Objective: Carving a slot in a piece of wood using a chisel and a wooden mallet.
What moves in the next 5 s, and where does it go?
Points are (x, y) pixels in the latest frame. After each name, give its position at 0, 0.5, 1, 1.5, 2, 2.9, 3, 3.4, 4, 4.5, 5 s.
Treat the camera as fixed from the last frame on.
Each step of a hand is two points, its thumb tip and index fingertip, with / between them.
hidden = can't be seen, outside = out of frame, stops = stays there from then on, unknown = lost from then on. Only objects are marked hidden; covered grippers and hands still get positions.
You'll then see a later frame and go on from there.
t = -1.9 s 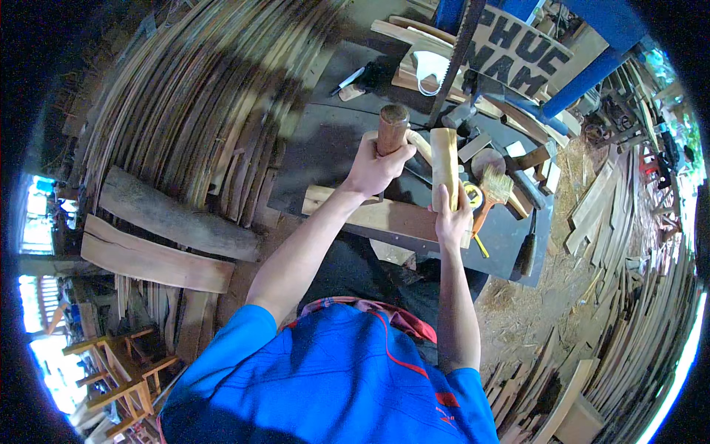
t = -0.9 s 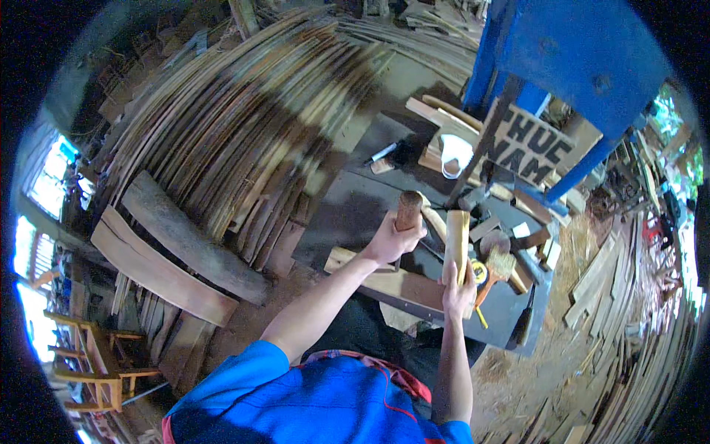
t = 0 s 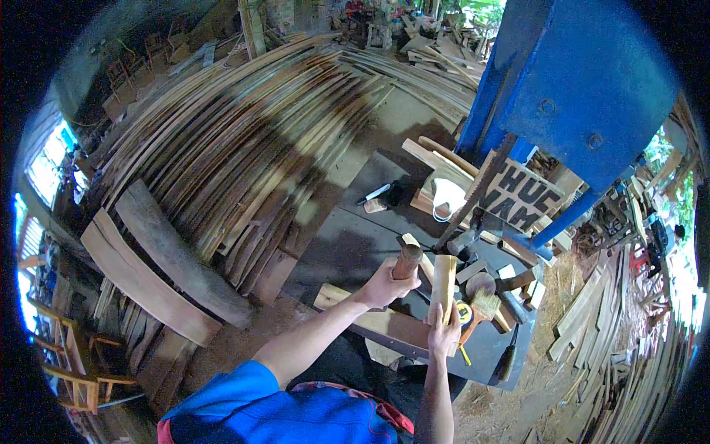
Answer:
wooden-handled chisel: (404, 271) (407, 277) (411, 274) (404, 277) (384, 257) (393, 275) (393, 275) (370, 261) (348, 257) (402, 260) (411, 265)
yellowish wooden club mallet: (443, 289) (443, 289) (472, 250) (496, 263) (467, 278) (440, 294) (441, 296) (441, 289) (438, 290) (442, 291) (444, 291)
left hand: (421, 281)/(409, 284) (423, 288)/(410, 290) (427, 286)/(411, 289) (417, 291)/(412, 293) (405, 257)/(391, 267) (416, 275)/(402, 281) (416, 275)/(403, 282) (388, 251)/(374, 264) (356, 245)/(346, 255) (425, 263)/(416, 274) (433, 271)/(422, 280)
right hand: (440, 304)/(448, 298) (440, 308)/(452, 300) (469, 308)/(499, 273) (475, 320)/(526, 283) (462, 301)/(474, 291) (439, 311)/(445, 305) (441, 313)/(449, 306) (441, 304)/(449, 297) (437, 307)/(446, 301) (444, 308)/(450, 301) (445, 308)/(452, 301)

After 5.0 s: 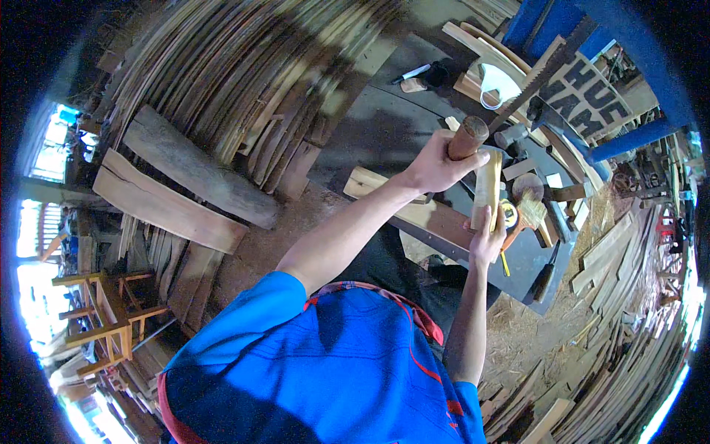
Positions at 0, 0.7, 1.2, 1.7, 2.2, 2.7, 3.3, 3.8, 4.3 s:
wooden-handled chisel: (459, 149) (457, 153) (461, 170) (461, 173) (464, 180) (419, 140) (428, 141) (400, 135) hidden
yellowish wooden club mallet: (487, 189) (486, 188) (588, 154) (587, 154) (541, 172) (494, 188) (484, 182) stops
left hand: (485, 159)/(471, 168) (479, 164)/(470, 175) (484, 186)/(486, 189) (474, 191)/(482, 186) (482, 198)/(478, 196) (441, 152)/(437, 141) (449, 145)/(428, 151) (411, 119)/(397, 132) unknown
right hand: (488, 208)/(494, 201) (488, 205)/(491, 198) (559, 215)/(592, 195) (563, 234)/(601, 207) (538, 233)/(562, 208) (491, 204)/(491, 202) (481, 200)/(485, 198) stops

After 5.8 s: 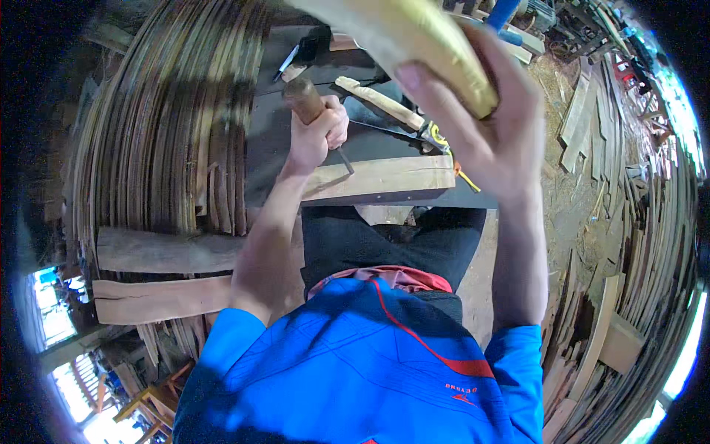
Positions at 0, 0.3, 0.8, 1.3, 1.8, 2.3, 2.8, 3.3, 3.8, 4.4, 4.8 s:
wooden-handled chisel: (318, 120) (314, 117) (300, 120) (302, 128) (304, 139) (278, 138) (301, 117) (327, 111) (326, 114) (333, 131) (318, 114)
yellowish wooden club mallet: (405, 33) (349, 38) (313, 83) (297, 106) (394, 107) (399, 113) (400, 113) (398, 113) (414, 47) (328, 85) (422, 40)
left hand: (340, 108)/(333, 122) (335, 96)/(327, 112) (326, 108)/(324, 98) (329, 119)/(324, 105) (317, 113)/(316, 123) (263, 100)/(265, 125) (303, 80)/(297, 106) (345, 81)/(335, 102) (349, 94)/(342, 102) (346, 95)/(350, 111) (339, 100)/(334, 116)
right hand: (411, 83)/(434, 39) (357, 93)/(388, 10) (337, 127)/(371, 77) (334, 144)/(359, 88) (400, 132)/(408, 119) (401, 136)/(411, 127) (403, 135)/(415, 123) (401, 136)/(413, 126) (430, 95)/(449, 67) (356, 141)/(377, 71) (422, 100)/(446, 67)

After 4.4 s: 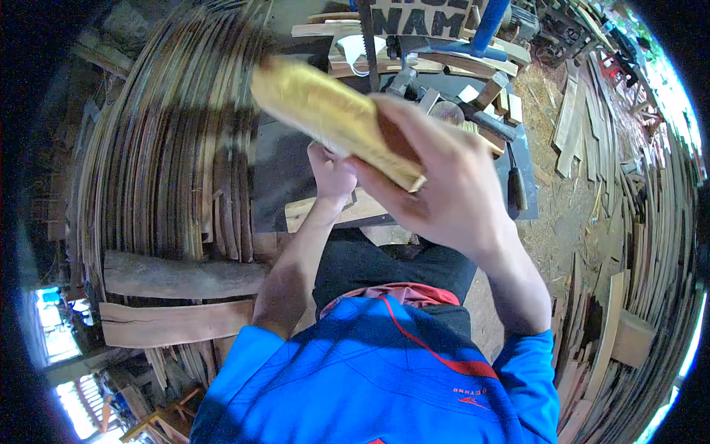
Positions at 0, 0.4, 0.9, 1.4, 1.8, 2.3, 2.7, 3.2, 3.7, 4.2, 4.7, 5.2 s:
wooden-handled chisel: (334, 159) (320, 143) (295, 150) (308, 140) (310, 135) (341, 130) (307, 139) (299, 147) (320, 137) (335, 144) (351, 138) (351, 141)
yellowish wooden club mallet: (333, 120) (410, 70) (389, 137) (387, 141) (387, 140) (388, 141) (386, 142) (385, 141) (388, 142) (392, 146) (397, 89) (432, 64)
left hand: (344, 124)/(349, 139) (338, 129)/(334, 144) (309, 123)/(301, 147) (323, 113)/(316, 133) (323, 106)/(317, 126) (365, 112)/(360, 125) (319, 110)/(314, 129) (306, 119)/(303, 146) (338, 116)/(332, 126) (356, 131)/(352, 152) (371, 131)/(370, 139) (371, 140)/(373, 146)
right hand: (360, 168)/(374, 105) (414, 126)/(433, 93) (397, 157)/(402, 149) (394, 161)/(401, 152) (392, 160)/(399, 153) (394, 159)/(401, 149) (393, 161)/(400, 151) (393, 160)/(398, 151) (394, 161)/(401, 152) (400, 163)/(402, 155) (421, 145)/(437, 94) (443, 138)/(482, 89)

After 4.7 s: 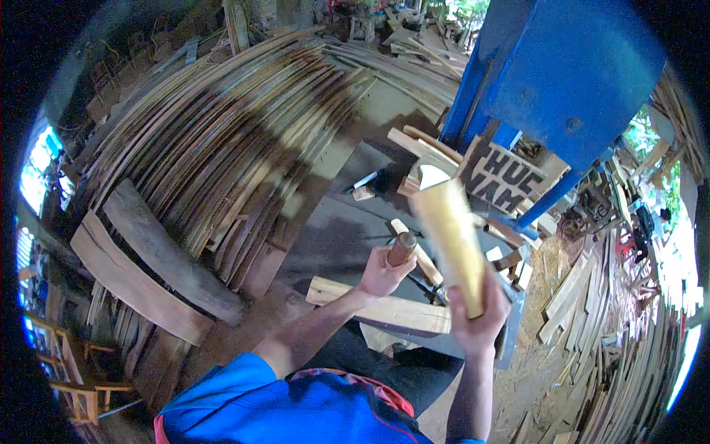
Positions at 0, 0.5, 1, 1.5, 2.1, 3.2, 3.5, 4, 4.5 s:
wooden-handled chisel: (397, 256) (395, 259) (398, 259) (392, 272) (325, 255) (353, 248) (353, 247) (367, 248) (387, 263)
yellowish wooden club mallet: (456, 244) (490, 245) (459, 248) (443, 267) (414, 270) (415, 271) (412, 272) (422, 249) (438, 231)
left hand: (415, 259)/(411, 264) (410, 265)/(409, 270) (414, 262)/(403, 272) (409, 280)/(399, 286) (325, 231)/(318, 244) (369, 228)/(354, 243) (368, 227)/(353, 240) (385, 241)/(376, 249) (403, 263)/(391, 275)
right hand: (453, 289)/(479, 259) (475, 293)/(510, 271) (463, 293)/(491, 264) (451, 289)/(451, 279) (417, 285)/(419, 281) (418, 286)/(422, 280) (416, 287)/(420, 281) (430, 271)/(432, 261) (446, 280)/(475, 247)

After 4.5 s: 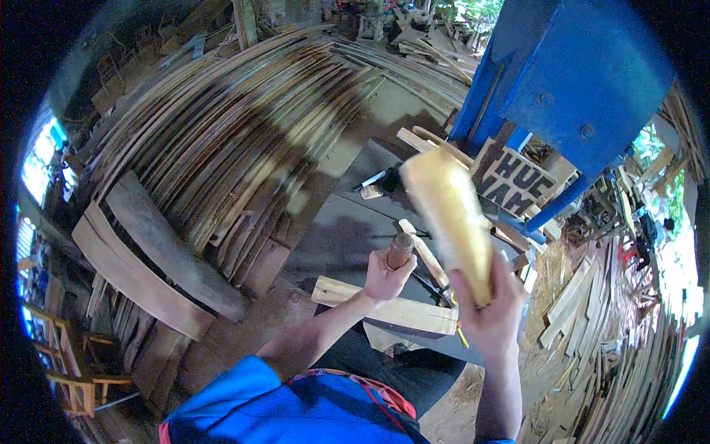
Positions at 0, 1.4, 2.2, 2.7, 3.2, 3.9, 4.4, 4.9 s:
wooden-handled chisel: (397, 258) (390, 263) (387, 245) (415, 246) (422, 255) (422, 258) (438, 267) (439, 268)
yellowish wooden club mallet: (454, 222) (443, 268) (446, 261) (441, 263) (443, 267) (442, 277) (440, 290) (449, 282)
left hand: (413, 258)/(401, 270) (414, 265)/(401, 272) (411, 240)/(403, 250) (433, 256)/(431, 255) (444, 262)/(432, 265) (445, 266)/(442, 262) (452, 282)/(443, 276) (455, 278)/(460, 256)
right hand: (461, 271)/(490, 239) (441, 285)/(435, 286) (444, 278)/(437, 278) (439, 277)/(433, 279) (440, 278)/(438, 279) (440, 280)/(441, 279) (441, 281)/(438, 283) (449, 284)/(448, 281)

